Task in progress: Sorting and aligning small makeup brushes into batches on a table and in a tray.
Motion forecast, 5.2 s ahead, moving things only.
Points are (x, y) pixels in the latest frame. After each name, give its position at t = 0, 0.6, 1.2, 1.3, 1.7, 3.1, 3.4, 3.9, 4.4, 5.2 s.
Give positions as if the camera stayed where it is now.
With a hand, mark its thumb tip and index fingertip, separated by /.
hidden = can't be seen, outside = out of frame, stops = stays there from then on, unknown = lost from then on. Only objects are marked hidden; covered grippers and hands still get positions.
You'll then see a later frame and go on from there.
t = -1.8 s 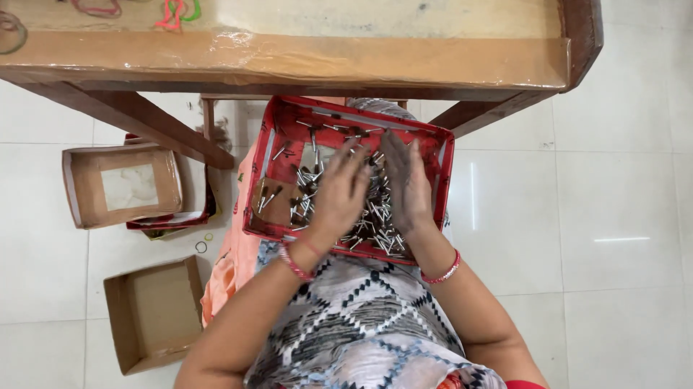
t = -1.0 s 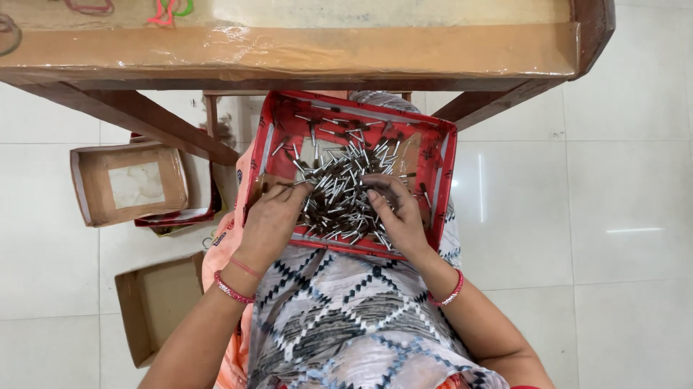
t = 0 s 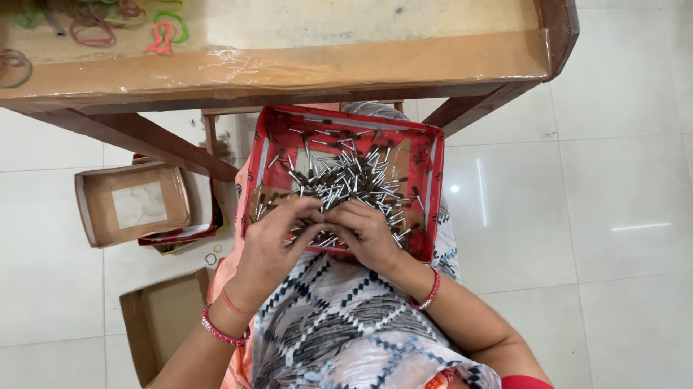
pile of loose small makeup brushes: (346, 189) (347, 191) (342, 187) (343, 187) (342, 190) (337, 196) (333, 193) (340, 197) (332, 192) (338, 198)
left hand: (319, 227)/(316, 203) (311, 211)/(306, 207) (325, 229)/(311, 193) (326, 229)/(311, 194) (299, 202)/(301, 193) (307, 215)/(307, 208) (301, 194)/(286, 205) (297, 179)/(293, 171) (345, 231)/(343, 220) (304, 197)/(303, 192)
right hand: (325, 229)/(320, 217) (337, 228)/(336, 221) (343, 223)/(335, 211) (344, 224)/(334, 211) (347, 216)/(341, 208) (379, 190)/(375, 178) (350, 220)/(354, 204) (379, 191)/(373, 181) (374, 194)/(384, 197) (374, 197)/(377, 195)

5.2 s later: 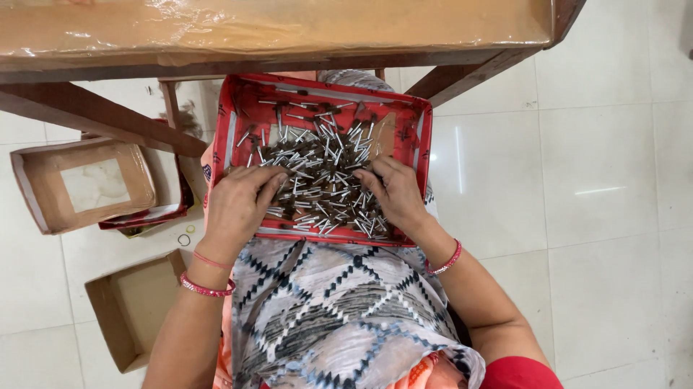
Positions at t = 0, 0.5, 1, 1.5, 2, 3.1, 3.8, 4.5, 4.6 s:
bundle of aligned small makeup brushes: hidden hidden outside outside outside outside outside (300, 139) (301, 143)
left hand: (282, 179)/(282, 172) (231, 165)/(218, 136) (219, 183)/(207, 153) (219, 141)/(216, 117) (227, 154)/(228, 135) (227, 158)/(231, 144) (276, 13)/outside (251, 108)/(279, 94) (249, 107)/(278, 92)
right hand: (359, 177)/(362, 174) (342, 128)/(341, 116) outside outside outside outside outside (325, 113)/(294, 114) (321, 119)/(294, 116)

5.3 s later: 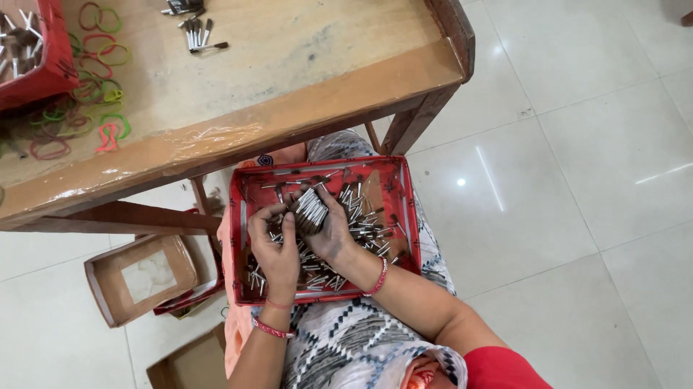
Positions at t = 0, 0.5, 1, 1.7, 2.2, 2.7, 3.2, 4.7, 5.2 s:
left hand: (284, 214)/(277, 207) (257, 200)/(257, 174) (284, 217)/(274, 204) (278, 205)/(275, 190) (316, 205)/(301, 180) (323, 193)/(314, 171) (305, 182)/(295, 160) (333, 196)/(322, 176) (254, 205)/(267, 185)
right hand: (322, 185)/(304, 187) (311, 190)/(296, 195) (327, 184)/(297, 185) (321, 190)/(300, 187) (319, 197)/(296, 191) (322, 183)/(300, 173) (328, 185)/(306, 174) (304, 176)/(282, 172) (320, 184)/(296, 178)

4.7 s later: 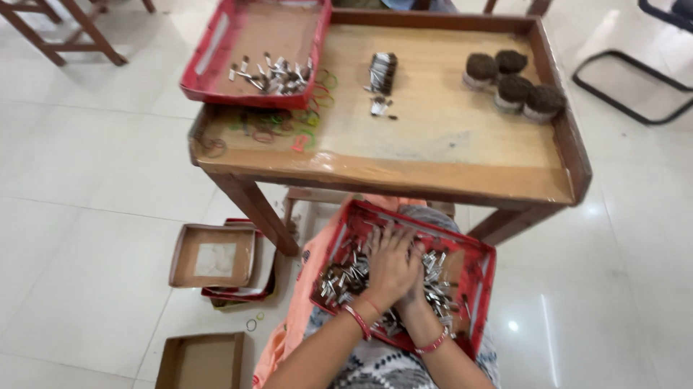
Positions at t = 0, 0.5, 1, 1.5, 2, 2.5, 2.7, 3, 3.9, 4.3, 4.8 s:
left hand: (418, 247)/(412, 229) (361, 228)/(374, 218) (384, 273)/(375, 260) (382, 266)/(374, 265) (382, 263)/(376, 258) (371, 255)/(371, 246) (379, 256)/(386, 247) (365, 244)/(366, 238) (382, 258)/(380, 250) (377, 266)/(372, 264) (383, 266)/(372, 260)
right hand: (386, 229)/(370, 220) (405, 237)/(388, 225) (406, 235)/(393, 227) (404, 235)/(388, 228) (400, 237)/(388, 227) (402, 236)/(389, 229) (401, 235)/(387, 230) (399, 236)/(384, 231) (404, 233)/(390, 233) stops

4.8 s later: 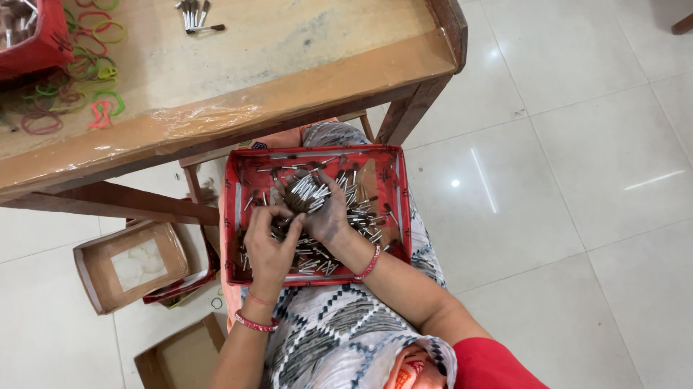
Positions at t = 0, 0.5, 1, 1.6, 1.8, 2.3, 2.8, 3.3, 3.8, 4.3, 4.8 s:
left hand: (300, 217)/(286, 214) (307, 214)/(302, 202) (271, 180)/(272, 162) (276, 198)/(276, 189) (271, 182)/(276, 168) (338, 191)/(327, 166) (360, 190)/(349, 164) (370, 195)/(361, 170) (344, 171)/(334, 149) (340, 180)/(330, 153) (324, 171)/(319, 148)
right hand: (322, 170)/(300, 172) (323, 169)/(300, 173) (311, 177)/(297, 178) (321, 175)/(303, 178) (317, 179)/(303, 179) (331, 180)/(310, 164) (348, 178)/(325, 160) (362, 183)/(341, 165) (365, 184)/(342, 169) (340, 170)/(316, 164) (336, 177)/(315, 167)

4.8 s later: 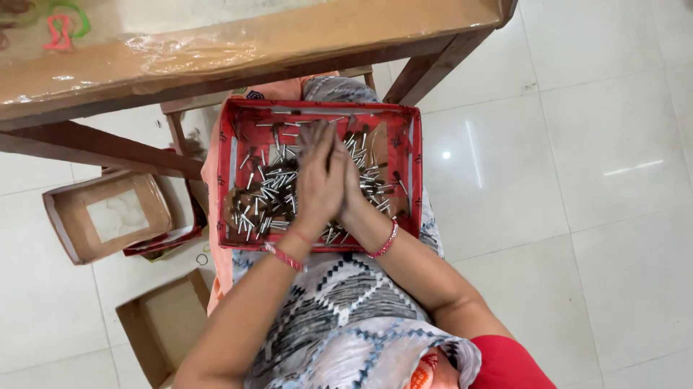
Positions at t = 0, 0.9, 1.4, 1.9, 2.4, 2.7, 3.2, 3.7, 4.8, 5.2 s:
left hand: (323, 129)/(318, 103) (321, 125)/(316, 101) (316, 124)/(309, 99) (310, 124)/(299, 100) (306, 117)/(300, 94) (320, 132)/(317, 109) (313, 119)/(304, 93) (306, 117)/(300, 91) (330, 142)/(325, 115) (324, 125)/(314, 100)
right hand: (335, 137)/(311, 124) (328, 127)/(301, 115) (324, 129)/(298, 116) (324, 141)/(301, 131) (323, 135)/(299, 130) (325, 132)/(301, 119) (324, 135)/(301, 127) (323, 135)/(299, 127) (332, 133)/(306, 121) (330, 129)/(305, 117)

